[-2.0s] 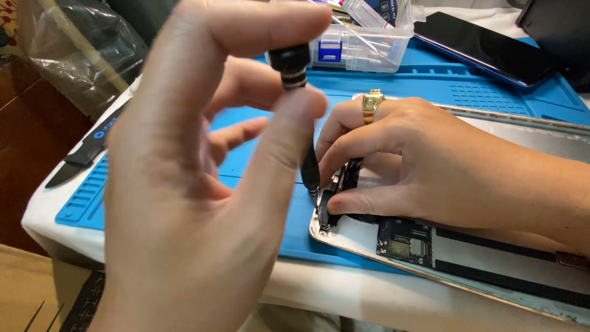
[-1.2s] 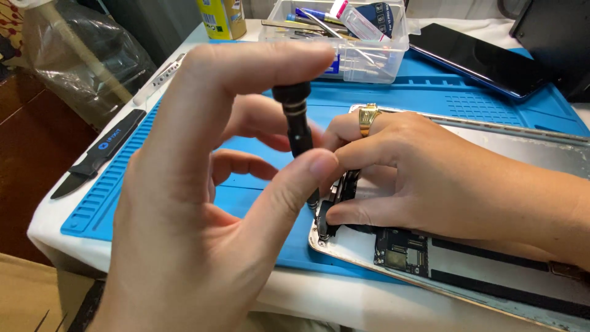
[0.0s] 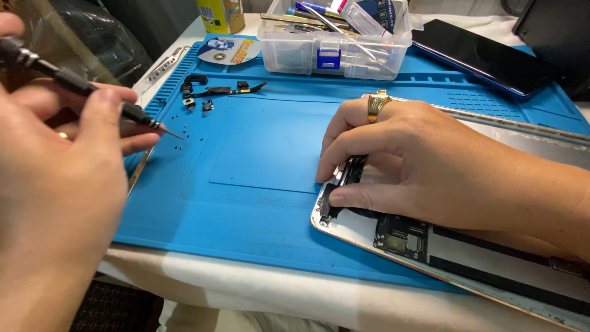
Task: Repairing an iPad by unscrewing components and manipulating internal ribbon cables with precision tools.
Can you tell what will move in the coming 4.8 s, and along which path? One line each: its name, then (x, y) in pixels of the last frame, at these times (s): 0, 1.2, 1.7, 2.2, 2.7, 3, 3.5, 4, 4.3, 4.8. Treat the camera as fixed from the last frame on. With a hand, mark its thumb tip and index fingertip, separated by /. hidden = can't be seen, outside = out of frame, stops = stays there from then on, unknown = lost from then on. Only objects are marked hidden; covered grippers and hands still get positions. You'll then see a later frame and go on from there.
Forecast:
black precision screwdriver: (85, 88) (250, 117) (255, 122) (255, 121) (254, 120) (255, 120) (245, 115) (261, 120) (273, 129) (309, 136)
left hand: (102, 96)/(14, 28) (253, 115)/(199, 82) (260, 120)/(202, 83) (264, 121)/(202, 77) (264, 121)/(200, 74) (266, 122)/(199, 71) (246, 111)/(189, 72) (247, 139)/(185, 91) (259, 125)/(196, 77) (246, 130)/(184, 76)
right hand: (336, 203)/(327, 193) (339, 173)/(338, 161) (344, 166)/(346, 161) (346, 166)/(346, 163) (346, 168)/(349, 163) (345, 167)/(348, 162) (340, 191)/(334, 165) (341, 192)/(331, 181) (340, 196)/(331, 182) (339, 204)/(334, 179)

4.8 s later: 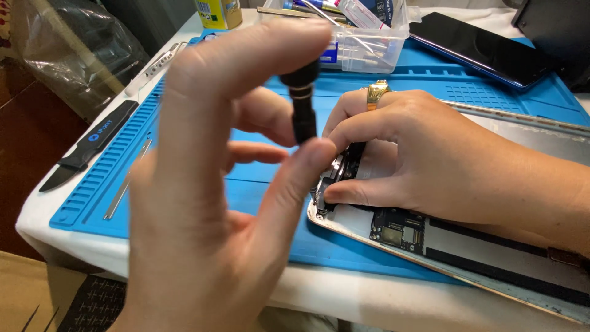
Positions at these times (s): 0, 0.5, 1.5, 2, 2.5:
black precision screwdriver: (305, 131) (304, 121) (324, 122) (313, 124) (242, 136)
left hand: (241, 124)/(176, 69) (246, 123)/(181, 60) (234, 114)/(168, 40) (207, 122)/(142, 43) (240, 117)/(233, 57)
right hand: (336, 200)/(331, 175) (336, 201)/(331, 173) (337, 201)/(332, 167) (335, 201)/(335, 181) (383, 143)/(360, 132)

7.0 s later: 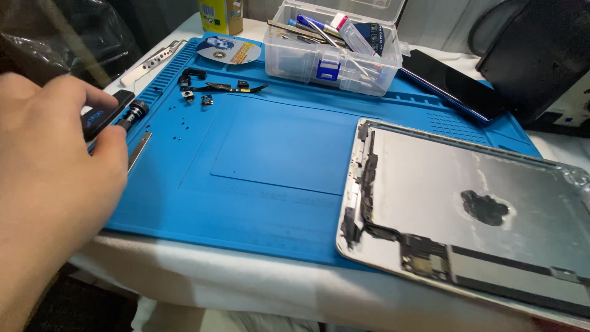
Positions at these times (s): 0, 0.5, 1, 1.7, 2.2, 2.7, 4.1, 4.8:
black precision screwdriver: (124, 122) (113, 158) stops
silver iPad rear housing: hidden hidden (460, 229) (441, 237) (449, 237) stops
long iPad logic board: hidden hidden (523, 193) (430, 176) (427, 171) (429, 171) (436, 172) (441, 166)
left hand: (96, 132)/(90, 107) (369, 142)/(380, 147) (342, 256)/(367, 250) (319, 234)/(293, 232) (311, 227)/(304, 226) (323, 219)/(316, 223) (345, 166)/(333, 147) (344, 194)/(352, 148)

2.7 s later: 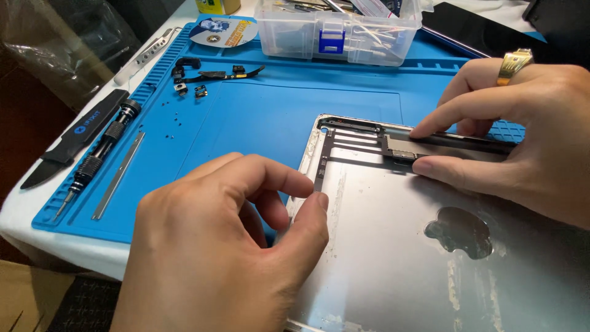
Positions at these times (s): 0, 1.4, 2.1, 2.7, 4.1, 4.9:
long iPad logic board: (442, 150) (456, 148) (463, 141) (459, 150) (451, 149) (456, 145)
left hand: (313, 212)/(306, 215) (332, 151)/(326, 128) (331, 185)/(344, 129) (347, 181)/(340, 174) (336, 157)/(343, 163) (345, 159)/(352, 154)
right hand: (428, 171)/(426, 146) (558, 203)/(537, 139) (558, 196)/(536, 133) (531, 188)/(529, 146) (528, 164)/(512, 152) (547, 155)/(525, 181)

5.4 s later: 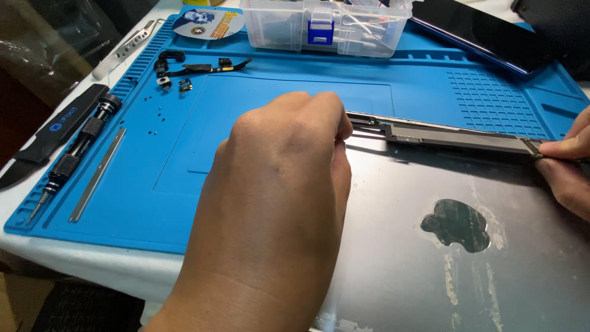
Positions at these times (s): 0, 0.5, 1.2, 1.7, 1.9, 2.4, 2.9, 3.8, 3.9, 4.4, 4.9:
silver iPad rear housing: (454, 225) (454, 225) (454, 225) (454, 225) (454, 225) (454, 225) (454, 225) (465, 238) (483, 252) (483, 256) (490, 255)
long iPad logic board: (449, 138) (451, 137) (446, 139) (447, 143) (444, 142) (442, 151) (444, 148) (449, 147) (458, 155) (455, 160) (460, 160)
curved metal tweezers: (125, 48) (125, 48) (125, 48) (125, 48) (125, 48) (141, 50) (224, 20) (305, 79) (303, 91) (259, 134) (321, 120)
left hand: (332, 155)/(341, 148) (332, 148)/(340, 142) (322, 151)/(336, 143) (199, 120)/(207, 114) (13, 112)/(17, 83) (122, 60)/(103, 60) (178, 49)/(182, 41) (248, 85)/(257, 144) (241, 93)/(250, 142) (254, 149)/(242, 138) (301, 134)/(331, 103)
right hand: (544, 159)/(533, 146) (537, 156)/(522, 155) (536, 175)/(529, 162) (490, 166)/(495, 146) (487, 173)/(480, 149) (479, 175)/(467, 160) (474, 173)/(481, 178) (466, 175)/(444, 134) (464, 172)/(444, 139) (456, 166)/(440, 159) (447, 170)/(432, 164)

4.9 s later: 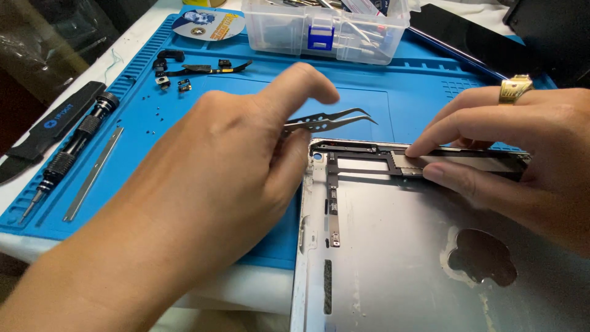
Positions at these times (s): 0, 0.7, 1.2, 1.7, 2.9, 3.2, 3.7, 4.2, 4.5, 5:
long iPad logic board: (452, 163) (450, 165) (451, 176) (455, 179) (437, 178) (436, 179) (436, 179) (437, 179) (445, 179) (447, 180)
curved metal tweezers: (318, 122) (322, 140) (323, 140) (325, 140) (325, 139) (325, 140) (330, 142) (328, 141) (330, 144) (332, 144)
left hand: (298, 135)/(329, 105) (320, 146)/(325, 150) (321, 143)/(329, 149) (323, 143)/(332, 147) (326, 140)/(335, 149) (325, 145)/(336, 146) (328, 146)/(337, 151) (324, 143)/(338, 148) (327, 146)/(336, 151) (329, 147)/(338, 151)
right hand: (438, 173)/(425, 167) (437, 183)/(413, 156) (443, 177)/(392, 178) (448, 178)/(403, 174) (437, 176)/(405, 169) (435, 176)/(403, 172) (438, 187)/(402, 181) (439, 184)/(402, 178) (441, 178)/(403, 175) (441, 180)/(405, 176)

